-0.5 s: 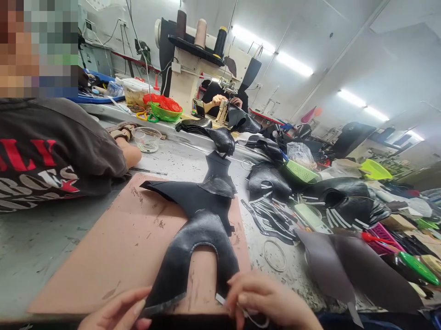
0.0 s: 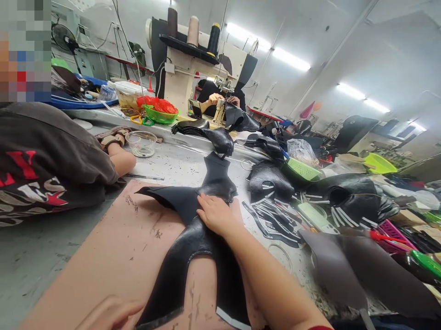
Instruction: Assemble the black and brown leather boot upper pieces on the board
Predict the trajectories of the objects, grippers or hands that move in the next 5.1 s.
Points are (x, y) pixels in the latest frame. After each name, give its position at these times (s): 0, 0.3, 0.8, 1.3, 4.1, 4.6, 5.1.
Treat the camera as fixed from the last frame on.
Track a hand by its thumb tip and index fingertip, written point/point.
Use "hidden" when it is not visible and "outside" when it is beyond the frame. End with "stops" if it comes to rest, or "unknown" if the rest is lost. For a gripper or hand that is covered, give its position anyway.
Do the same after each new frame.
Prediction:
large black leather boot shaft piece: (200, 194) (200, 194) (200, 194) (200, 194) (206, 170) (187, 223) (213, 222)
U-shaped black leather vamp: (200, 240) (201, 238) (213, 235) (215, 236) hidden (121, 233) (121, 233)
white tape backing strip: (232, 319) (232, 319) (239, 308) (235, 309) hidden hidden hidden
right hand: (196, 210)/(195, 197) (211, 253)/(209, 229) (261, 319)/(244, 317) (247, 307)/(242, 320) (239, 144)/(227, 137) (217, 218)/(203, 208) (286, 218)/(269, 211)

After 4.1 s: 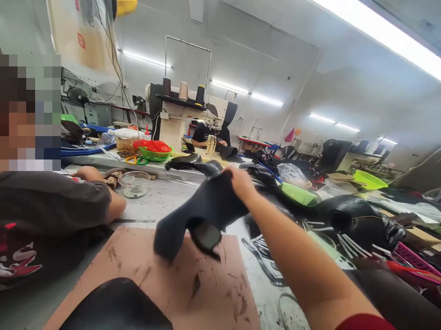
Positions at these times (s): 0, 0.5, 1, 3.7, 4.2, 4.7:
large black leather boot shaft piece: (203, 206) (183, 276) (214, 270) (189, 274) stops
U-shaped black leather vamp: hidden (102, 305) (102, 305) outside outside outside
right hand: (233, 179)/(221, 173) (215, 272)/(199, 259) (295, 260)/(275, 252) outside/(225, 312) outside/(228, 313) outside/(231, 313)

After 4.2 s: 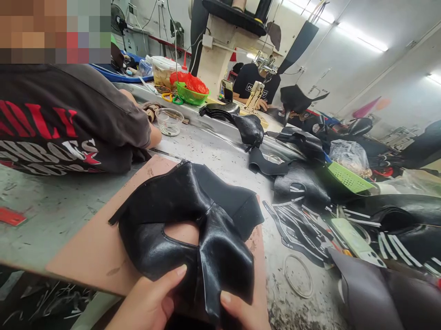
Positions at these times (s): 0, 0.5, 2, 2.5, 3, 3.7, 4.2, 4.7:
large black leather boot shaft piece: (205, 204) (204, 204) (205, 210) (195, 209) (212, 217) (241, 208) (232, 241) (227, 248)
U-shaped black leather vamp: (150, 247) (151, 249) (144, 244) (128, 252) (144, 213) (146, 243) (129, 251) (114, 282)
right hand: (223, 293)/(235, 239) (220, 292)/(238, 239) (178, 302)/(178, 260) (162, 274)/(148, 256) (171, 200)/(168, 193) (215, 271)/(200, 255) (240, 267)/(220, 240) (213, 258)/(206, 213)

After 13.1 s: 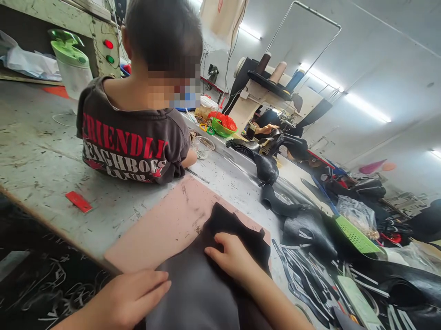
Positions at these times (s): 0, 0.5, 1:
left hand: (153, 290)/(177, 287) (138, 309)/(166, 290) (137, 302)/(173, 290)

